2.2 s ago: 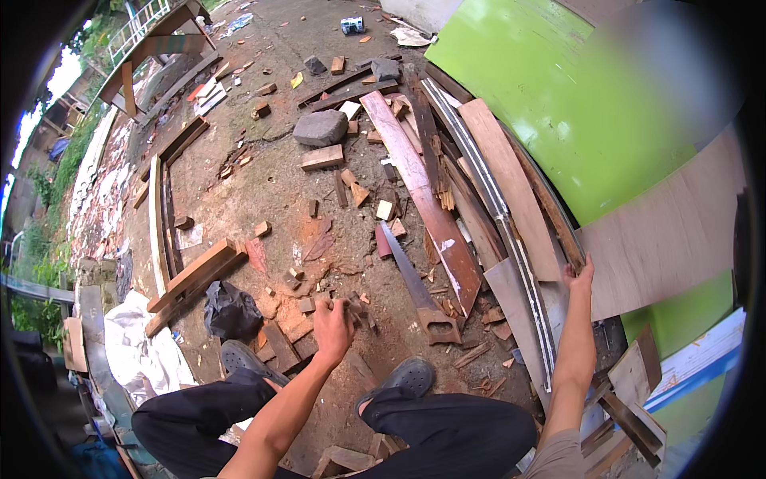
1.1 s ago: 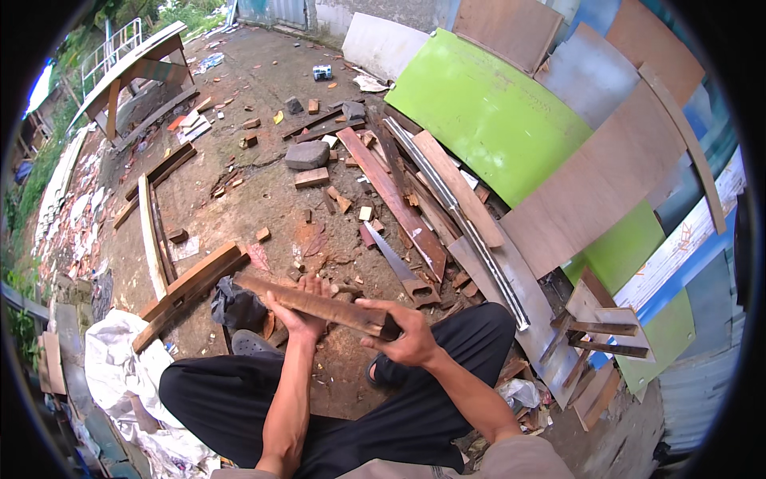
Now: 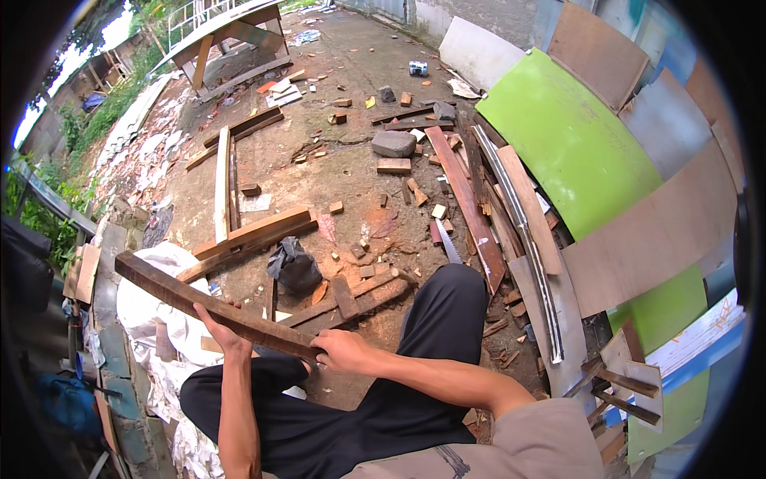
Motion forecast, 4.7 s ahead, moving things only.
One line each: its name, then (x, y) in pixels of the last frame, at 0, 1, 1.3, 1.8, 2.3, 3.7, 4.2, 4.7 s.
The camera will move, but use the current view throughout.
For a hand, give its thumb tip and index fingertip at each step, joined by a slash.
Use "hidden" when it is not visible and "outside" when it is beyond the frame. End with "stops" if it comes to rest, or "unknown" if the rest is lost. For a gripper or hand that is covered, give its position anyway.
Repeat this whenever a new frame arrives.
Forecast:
dark wooden beam with a white stripe: (213, 311) (236, 337) (240, 332) (239, 330) (244, 332) (235, 333) (249, 332) (264, 342)
left hand: (194, 306)/(220, 299) (208, 347)/(228, 323) (204, 344)/(226, 317) (205, 339)/(228, 314) (207, 332)/(232, 315) (210, 338)/(234, 321) (222, 335)/(249, 317) (244, 340)/(269, 331)
right hand: (324, 357)/(317, 347) (326, 337)/(331, 320) (343, 299)/(343, 296) (343, 322)/(333, 320) (339, 339)/(337, 335) (338, 329)/(336, 322) (349, 330)/(355, 325) (364, 337)/(372, 332)

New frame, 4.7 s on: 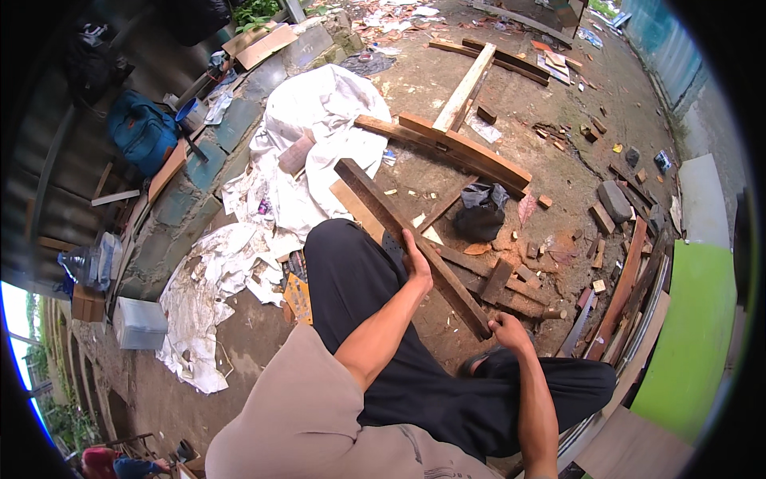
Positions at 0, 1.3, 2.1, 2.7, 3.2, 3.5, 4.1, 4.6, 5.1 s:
dark wooden beam with a white stripe: (413, 245) (413, 253) (407, 247) (414, 244) (423, 238) (408, 239) (404, 234) (410, 223) (493, 228)
left hand: (403, 229)/(426, 241) (388, 233)/(407, 239) (388, 230)/(408, 237) (404, 230)/(422, 247) (419, 230)/(435, 243) (394, 226)/(409, 231) (383, 212)/(400, 221) (397, 200)/(407, 207) (516, 244)/(487, 232)
right hand: (489, 323)/(495, 324) (499, 309)/(503, 315) (486, 324)/(485, 322) (511, 296)/(512, 303) (464, 333)/(473, 316) (468, 331)/(474, 323) (470, 318)/(481, 312) (487, 300)/(491, 291) (473, 299)/(497, 275)

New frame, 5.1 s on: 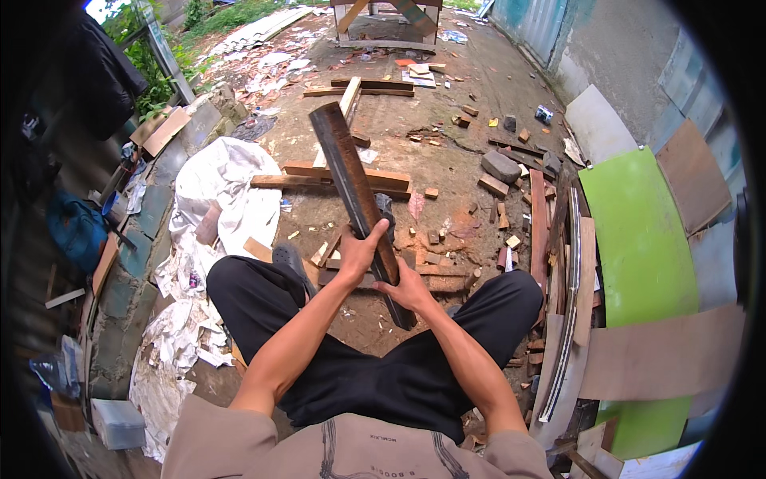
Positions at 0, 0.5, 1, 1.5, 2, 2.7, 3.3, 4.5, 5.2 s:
dark wooden beam with a white stripe: (366, 222) (448, 214) (455, 183) (445, 197) (487, 235) (490, 245) (481, 231) (483, 241) (488, 233)
thick dusty brown wooden beam: (373, 283) (373, 283) (373, 283) (373, 283) (390, 282) (391, 289) (404, 305) (390, 323) (389, 296)
narrow dusty brown wooden beam: (379, 267) (379, 267) (379, 267) (379, 267) (379, 267) (394, 273) (403, 287) (391, 314) (390, 287)
left hand: (385, 224)/(364, 227) (356, 220)/(346, 212) (336, 219)/(323, 212) (337, 232)/(323, 225) (356, 292)/(346, 273) (372, 285)/(386, 267) (373, 331)/(381, 294) (376, 339)/(376, 322) (382, 305)/(385, 291)
right hand: (373, 286)/(390, 261) (435, 229)/(441, 230) (444, 196)/(452, 197) (435, 210)/(443, 210) (480, 238)/(484, 242) (487, 246)/(491, 253) (478, 233)/(481, 240) (478, 244)/(481, 251) (483, 233)/(486, 240)

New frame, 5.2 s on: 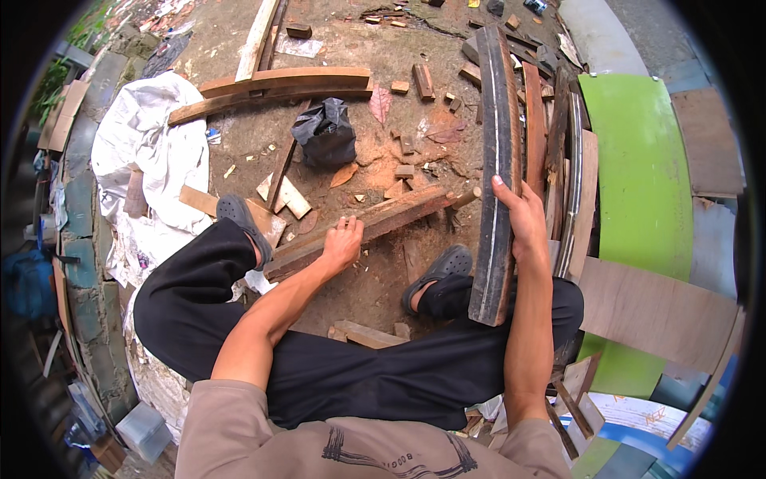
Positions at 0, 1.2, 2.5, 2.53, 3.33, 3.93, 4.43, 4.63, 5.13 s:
dark wooden beam with a white stripe: (502, 174) (400, 80) (344, 64) (344, 64) (346, 56) (349, 57) (348, 61) (346, 60) (376, 60)
thick dusty brown wooden beam: (361, 232) (340, 264) hidden hidden hidden hidden hidden hidden hidden
narrow dusty brown wooden beam: (361, 219) (338, 246) hidden hidden hidden hidden hidden hidden hidden
left hand: (355, 242)/(355, 223) (328, 212)/(319, 213) (302, 104)/(297, 89) (302, 105)/(297, 90) (306, 102)/(299, 90) (308, 103)/(302, 92) (309, 103)/(302, 90) (309, 99)/(302, 84) (310, 95)/(304, 79)
right hand: (495, 178)/(496, 180) (386, 57)/(398, 81) (346, 78)/(357, 84) (345, 77)/(357, 84) (347, 79)/(358, 81) (348, 81)/(360, 84) (352, 82)/(361, 84) (349, 75)/(359, 80) (377, 62)/(395, 63)

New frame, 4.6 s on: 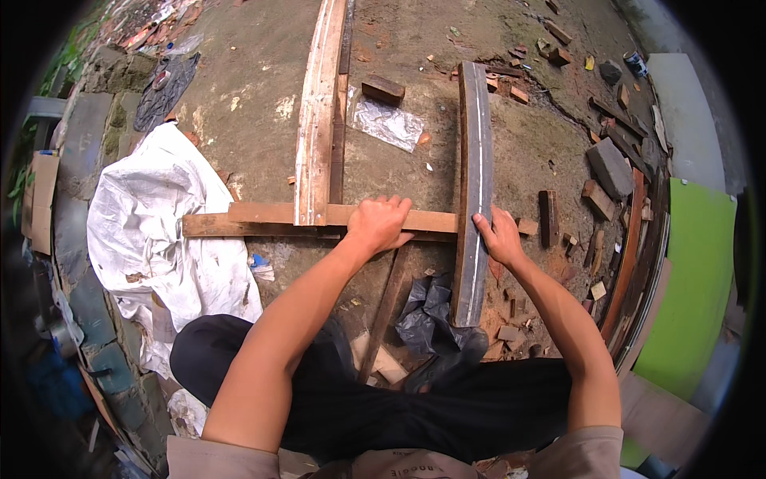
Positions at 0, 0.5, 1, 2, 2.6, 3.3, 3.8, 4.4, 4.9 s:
dark wooden beam with a white stripe: (475, 192) (520, 205) (547, 236) (541, 228) stops
H-shaped wooden frame with a pale centre plank: (321, 78) (315, 154) (475, 202) (394, 82) (329, 86) (237, 128) (236, 130) (245, 126) (250, 136)
left hand: (409, 236)/(400, 209) (410, 227)/(401, 197) (411, 230)/(391, 200) (407, 229)/(385, 206) (425, 217)/(414, 181) (316, 190)/(289, 196) (328, 216)/(294, 194) (331, 214)/(295, 194) (325, 216)/(292, 198)
right hand: (476, 217)/(479, 209) (517, 203)/(531, 194) (515, 243)/(531, 214) (485, 235)/(487, 212) (486, 235)/(490, 210) (480, 231)/(479, 205) (467, 225)/(464, 204) (469, 224)/(464, 206) (463, 231)/(463, 209)

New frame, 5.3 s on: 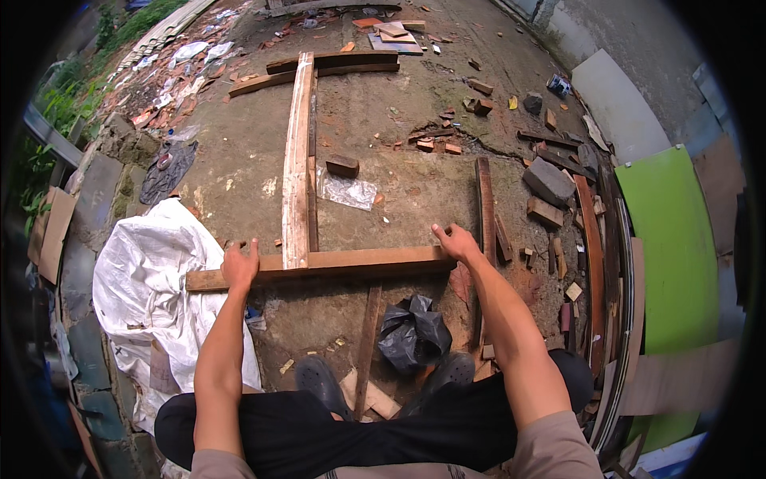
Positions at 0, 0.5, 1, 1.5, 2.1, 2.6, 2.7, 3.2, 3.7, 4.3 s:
left hand: (258, 240)/(243, 244) (243, 248)/(226, 257) (244, 248)/(235, 254) (244, 246)/(234, 255) (244, 249)/(229, 257) (243, 250)/(230, 256) (243, 251)/(228, 258) (251, 249)/(230, 252) (250, 251)/(231, 268) (263, 248)/(244, 277)
right hand: (431, 231)/(450, 233) (437, 239)/(448, 252) (444, 238)/(454, 249) (445, 241)/(454, 251) (444, 242)/(454, 250) (446, 241)/(455, 249) (444, 240)/(454, 249) (449, 236)/(463, 244) (450, 239)/(460, 253) (455, 235)/(458, 248)

